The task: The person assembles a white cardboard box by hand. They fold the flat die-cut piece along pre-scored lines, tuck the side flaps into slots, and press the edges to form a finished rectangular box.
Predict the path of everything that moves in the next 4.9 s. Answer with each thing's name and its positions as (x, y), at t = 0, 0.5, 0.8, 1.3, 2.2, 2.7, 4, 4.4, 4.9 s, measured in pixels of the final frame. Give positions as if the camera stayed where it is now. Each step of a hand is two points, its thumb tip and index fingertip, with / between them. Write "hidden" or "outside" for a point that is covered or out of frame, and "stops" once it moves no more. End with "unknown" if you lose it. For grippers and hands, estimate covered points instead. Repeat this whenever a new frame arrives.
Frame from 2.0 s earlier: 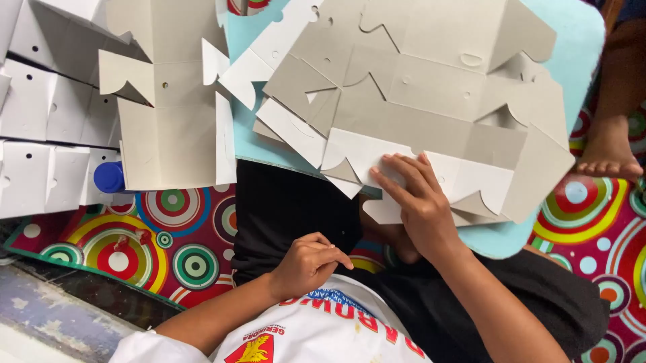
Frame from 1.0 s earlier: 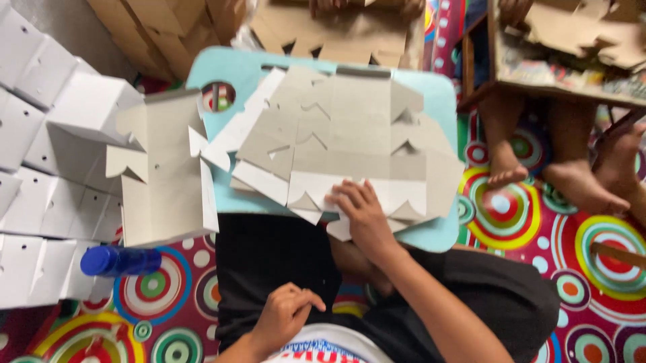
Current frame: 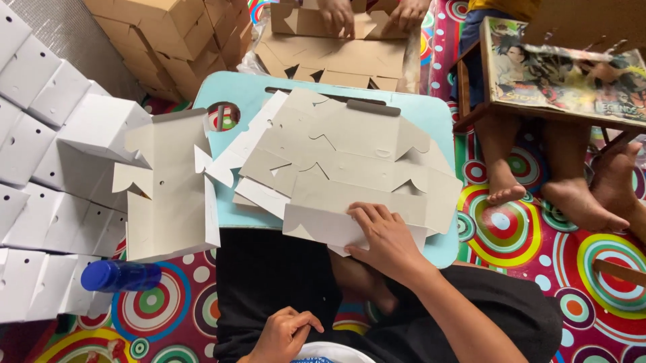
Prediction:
white and grey die-cut cardboard box blank: (355, 166) (354, 188) (335, 190) (352, 199) (367, 191) (369, 181) (363, 181) (360, 177) (358, 177)
left hand: (308, 324)/(322, 329) (311, 311)/(321, 313) (319, 287)/(328, 276) (320, 265)/(333, 259) (350, 222)/(360, 215) (347, 222)/(359, 213) (339, 227)/(347, 224) (321, 188)/(338, 176) (328, 193)/(336, 170)
right hand: (349, 249)/(349, 217) (370, 272)/(348, 250) (326, 285)/(320, 272) (380, 236)/(342, 230) (401, 190)/(395, 197) (424, 190)/(436, 169) (347, 201)/(338, 180) (338, 211)/(334, 180) (338, 221)/(337, 182)

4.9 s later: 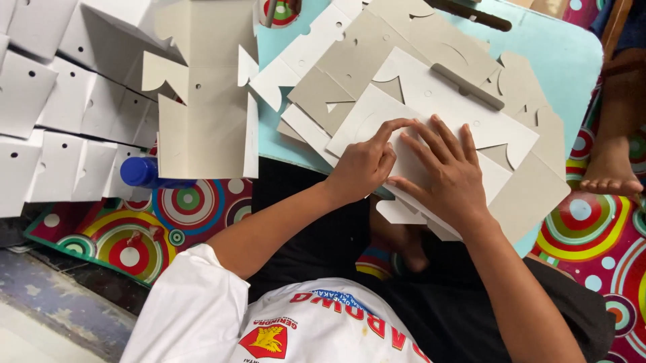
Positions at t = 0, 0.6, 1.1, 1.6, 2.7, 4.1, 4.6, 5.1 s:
white and grey die-cut cardboard box blank: (434, 136) (430, 145) (431, 145) (428, 144) (406, 167) (419, 178) (416, 194) (411, 191)
left hand: (389, 149)/(409, 122) (388, 153)/(408, 113) (387, 154)/(404, 109) (387, 154)/(398, 106) (343, 256)/(359, 268) (389, 221)/(404, 232) (384, 223)/(401, 227) (379, 220)/(396, 226)
right hand: (391, 183)/(402, 135) (378, 188)/(401, 145) (430, 145)/(448, 117) (468, 118)/(493, 110) (393, 273)/(387, 262) (522, 124)/(546, 82) (510, 189)/(499, 173) (456, 205)/(445, 179)

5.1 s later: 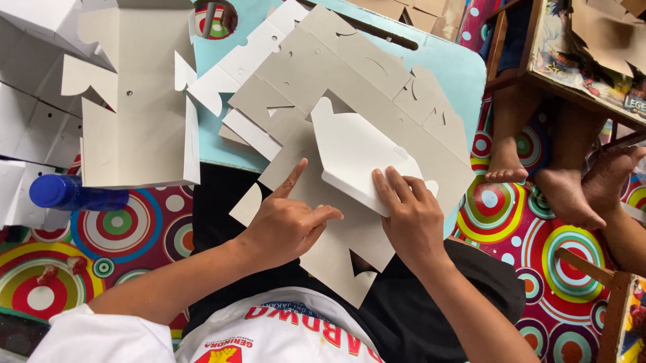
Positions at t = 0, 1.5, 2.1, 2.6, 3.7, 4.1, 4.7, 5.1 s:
white and grey die-cut cardboard box blank: (348, 187) (342, 186) (345, 185) (347, 194) (371, 165) (362, 165) (384, 153) (353, 155)
left hand: (322, 215)/(337, 218) (336, 191)/(358, 159) (324, 182)/(347, 135) (298, 191)/(311, 140) (324, 200)/(356, 160) (344, 193)/(361, 156) (336, 208)/(360, 176) (319, 213)/(342, 189)
right hand: (388, 197)/(376, 174) (379, 157)/(374, 133) (351, 158)/(357, 127) (352, 217)/(356, 161) (459, 151)/(451, 150) (434, 175)/(413, 151) (490, 103)/(513, 97) (421, 111)/(434, 77)

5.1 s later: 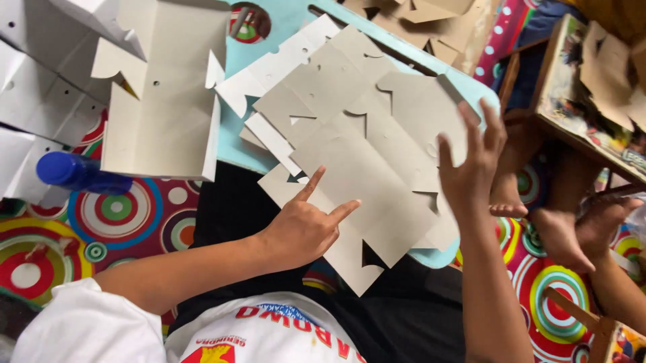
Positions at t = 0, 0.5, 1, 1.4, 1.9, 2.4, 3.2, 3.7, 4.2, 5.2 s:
white and grey die-cut cardboard box blank: (373, 171) (384, 161) (382, 155) (379, 152) (380, 147) (386, 140) (373, 142) (380, 143) (379, 149) (364, 162)
left hand: (334, 224)/(358, 203) (324, 221)/(351, 202) (300, 230)/(320, 221) (280, 228)/(299, 216) (288, 230)/(303, 220) (288, 231)/(305, 221) (291, 241)/(309, 232) (296, 250)/(314, 240) (296, 255)/(314, 246) (261, 256)/(277, 248)
right hand: (442, 137)/(460, 107) (318, 248)/(312, 228) (351, 252)/(355, 206) (339, 243)/(345, 202) (366, 231)/(358, 214) (414, 226)/(408, 215) (364, 208)/(370, 185) (371, 201)/(377, 178) (409, 256)/(410, 243) (366, 269)/(360, 255)

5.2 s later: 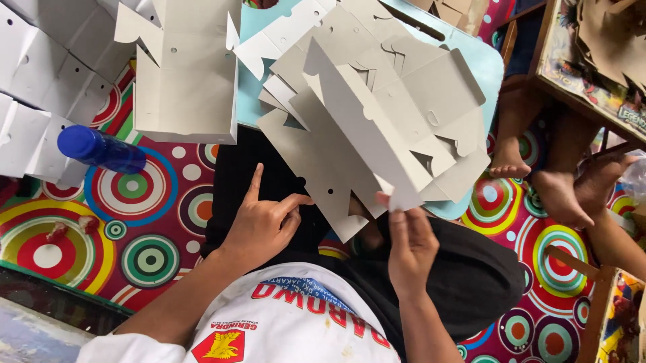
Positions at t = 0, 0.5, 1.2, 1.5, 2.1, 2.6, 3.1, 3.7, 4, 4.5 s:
white and grey die-cut cardboard box blank: (389, 116) (385, 114) (363, 109) (364, 120) (405, 155) (405, 144) (407, 145) (408, 138) (412, 138) (412, 130)
left hand: (294, 210)/(309, 202) (311, 207)/(326, 199) (292, 193)/(310, 177) (293, 191)/(306, 177) (301, 185)/(309, 182) (295, 192)/(307, 182) (300, 200)/(311, 194) (302, 190)/(313, 185) (302, 191)/(312, 189) (304, 195)/(312, 190)
right hand: (396, 213)/(389, 202) (350, 217)/(356, 193) (439, 121)/(441, 110) (454, 106)/(462, 107) (503, 176)/(511, 163) (383, 215)/(392, 174) (369, 192)/(351, 170) (357, 159)/(357, 137) (359, 164)/(349, 160) (309, 213)/(319, 172)

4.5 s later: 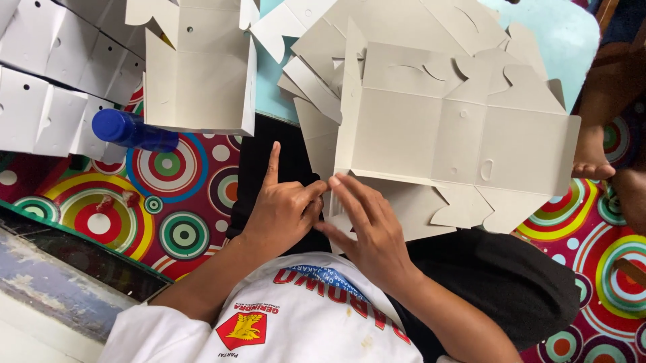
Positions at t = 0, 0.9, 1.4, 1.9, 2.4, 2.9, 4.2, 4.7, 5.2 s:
white and grey die-cut cardboard box blank: (449, 136) (434, 124) (431, 109) (420, 103) (415, 105) (423, 104) (429, 122) (415, 111) (410, 115)
left hand: (319, 197)/(327, 192) (328, 171)/(345, 159) (322, 164)/(334, 155) (323, 164)/(334, 153) (318, 156)/(330, 144) (328, 150)/(340, 139) (345, 175)/(346, 153) (319, 161)/(325, 147) (329, 137)/(338, 90)
right hand: (320, 220)/(330, 180) (367, 164)/(365, 134) (379, 145)/(368, 127) (376, 146)/(352, 136) (358, 152)/(339, 116) (375, 162)/(363, 142) (364, 172)/(344, 152) (373, 157)/(362, 129) (347, 83)/(342, 60)

